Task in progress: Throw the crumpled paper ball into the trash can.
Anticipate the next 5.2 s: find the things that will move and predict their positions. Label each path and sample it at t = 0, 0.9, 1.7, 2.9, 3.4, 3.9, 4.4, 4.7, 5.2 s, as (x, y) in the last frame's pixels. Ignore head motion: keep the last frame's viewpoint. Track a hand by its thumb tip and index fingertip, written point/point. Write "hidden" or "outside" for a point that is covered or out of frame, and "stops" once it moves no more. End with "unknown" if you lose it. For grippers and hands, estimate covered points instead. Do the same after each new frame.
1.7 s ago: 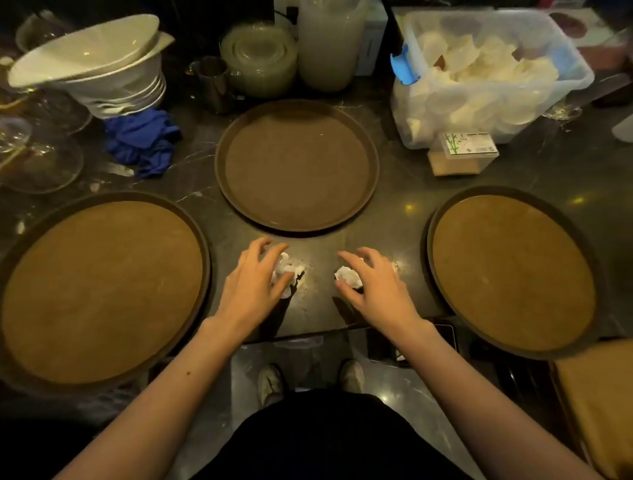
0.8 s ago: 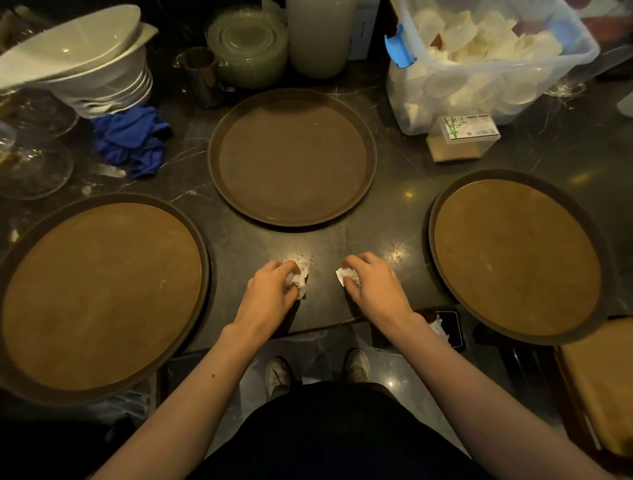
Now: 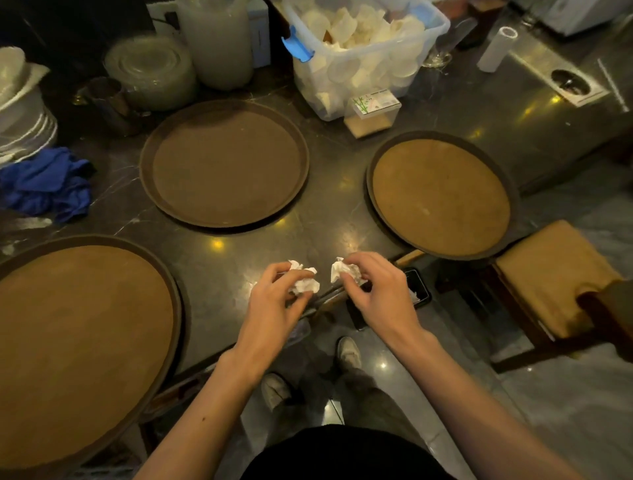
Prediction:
crumpled white paper ball: (303, 279) (588, 391) (546, 372) (472, 326) (416, 313) (393, 302) (388, 302) stops
crumpled white paper ball: (345, 271) outside (600, 382) (503, 318) (441, 305) (418, 296) (411, 299) stops
left hand: (310, 295)/(314, 276) (594, 411)/(598, 384) (561, 386)/(559, 367) (483, 326)/(480, 320) (424, 313)/(421, 308) (400, 303)/(397, 297) (400, 305)/(389, 294) (403, 307)/(392, 297) (417, 304)/(410, 300)
right hand: (345, 276)/(345, 265) outside (599, 384)/(597, 370) (506, 319)/(502, 313) (441, 305)/(439, 300) (419, 296)/(416, 290) (411, 298)/(409, 291) (412, 298)/(410, 289) (431, 297)/(425, 291)

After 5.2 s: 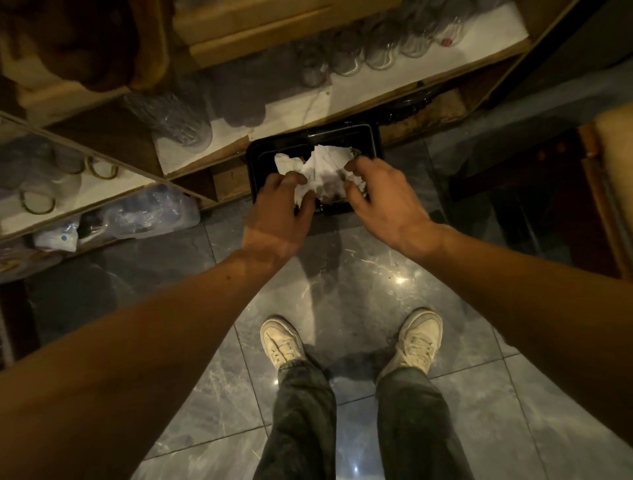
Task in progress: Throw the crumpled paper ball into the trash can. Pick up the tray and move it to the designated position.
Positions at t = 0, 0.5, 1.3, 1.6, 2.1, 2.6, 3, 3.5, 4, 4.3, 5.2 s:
left hand: (311, 193)/(305, 182) (327, 196)/(315, 157) unknown
right hand: (350, 181)/(347, 165) (373, 175)/(372, 123) unknown

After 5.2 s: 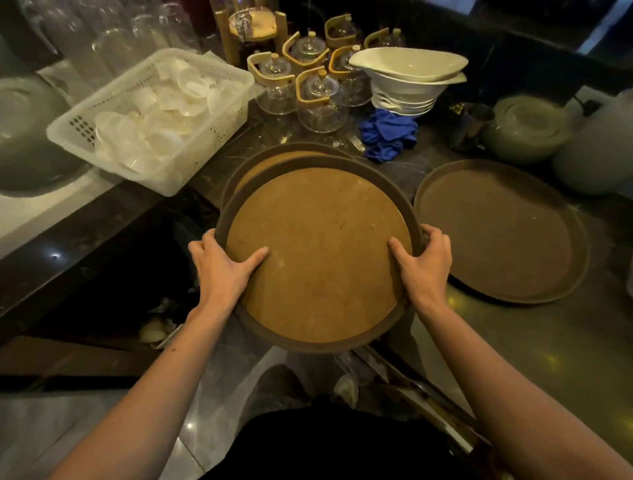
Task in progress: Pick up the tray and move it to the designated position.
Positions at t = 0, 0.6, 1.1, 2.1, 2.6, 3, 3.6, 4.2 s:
round tan tray with dark rim: (319, 253) (291, 210) (298, 213) (298, 209) (296, 212) (300, 221) (443, 242) (492, 238)
left hand: (268, 243)/(214, 225) (250, 194)/(213, 180) (258, 197)/(226, 180) (259, 191)/(227, 175) (257, 192)/(229, 176) (266, 196)/(238, 174) (405, 210)/(368, 176) (456, 196)/(427, 168)
right hand: (391, 235)/(417, 224) (351, 205)/(379, 202) (357, 209)/(385, 208) (362, 202)/(381, 206) (360, 208)/(377, 218) (371, 221)/(387, 228) (540, 256)/(553, 264) (593, 269)/(596, 275)

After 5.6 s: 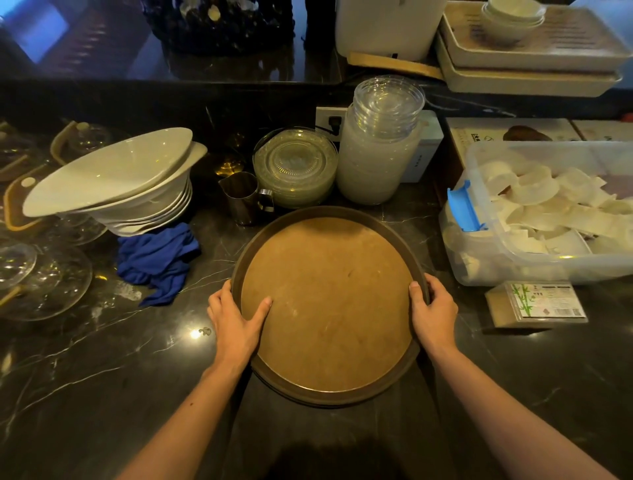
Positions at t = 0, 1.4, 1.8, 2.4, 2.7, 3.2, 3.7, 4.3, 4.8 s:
round tan tray with dark rim: (328, 305) (329, 307) (329, 324) (303, 360) (291, 429) outside hidden hidden hidden
left hand: (272, 298)/(228, 279) (255, 283)/(235, 293) (244, 296)/(223, 306) (180, 329)/(141, 318) (123, 416)/(66, 385) unknown
right hand: (415, 282)/(422, 270) (409, 280)/(421, 287) (415, 291)/(424, 301) (444, 326)/(454, 317) (481, 372)/(489, 368) outside unknown

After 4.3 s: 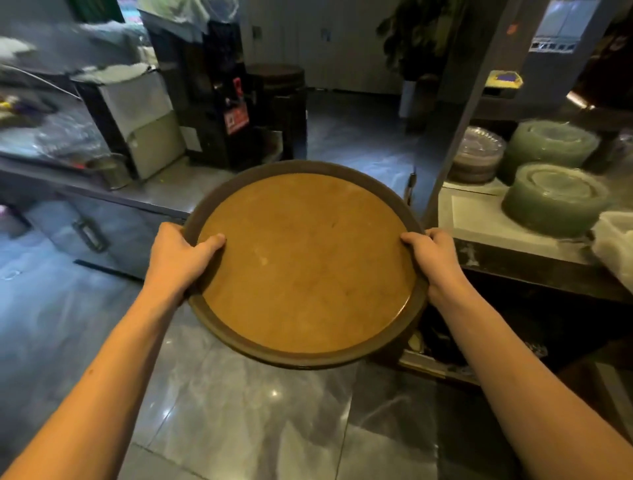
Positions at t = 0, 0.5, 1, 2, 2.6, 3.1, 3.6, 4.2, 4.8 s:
round tan tray with dark rim: (307, 262) (303, 203) (306, 147) (312, 92) (311, 76) (294, 70) (283, 67) (277, 74) (276, 73)
left hand: (228, 228)/(201, 239) (238, 177)/(217, 187) (255, 128)/(236, 138) (276, 80)/(266, 84) (280, 66)/(270, 68) (268, 61)/(262, 65) (262, 62)/(260, 63) (257, 70)/(255, 73) (256, 70)/(257, 68)
right hand: (403, 231)/(409, 238) (377, 171)/(383, 174) (361, 121)/(366, 127) (349, 78)/(353, 79) (338, 61)/(340, 67) (316, 57)/(318, 61) (295, 56)/(296, 59) (287, 63)/(287, 65) (287, 63)/(286, 65)

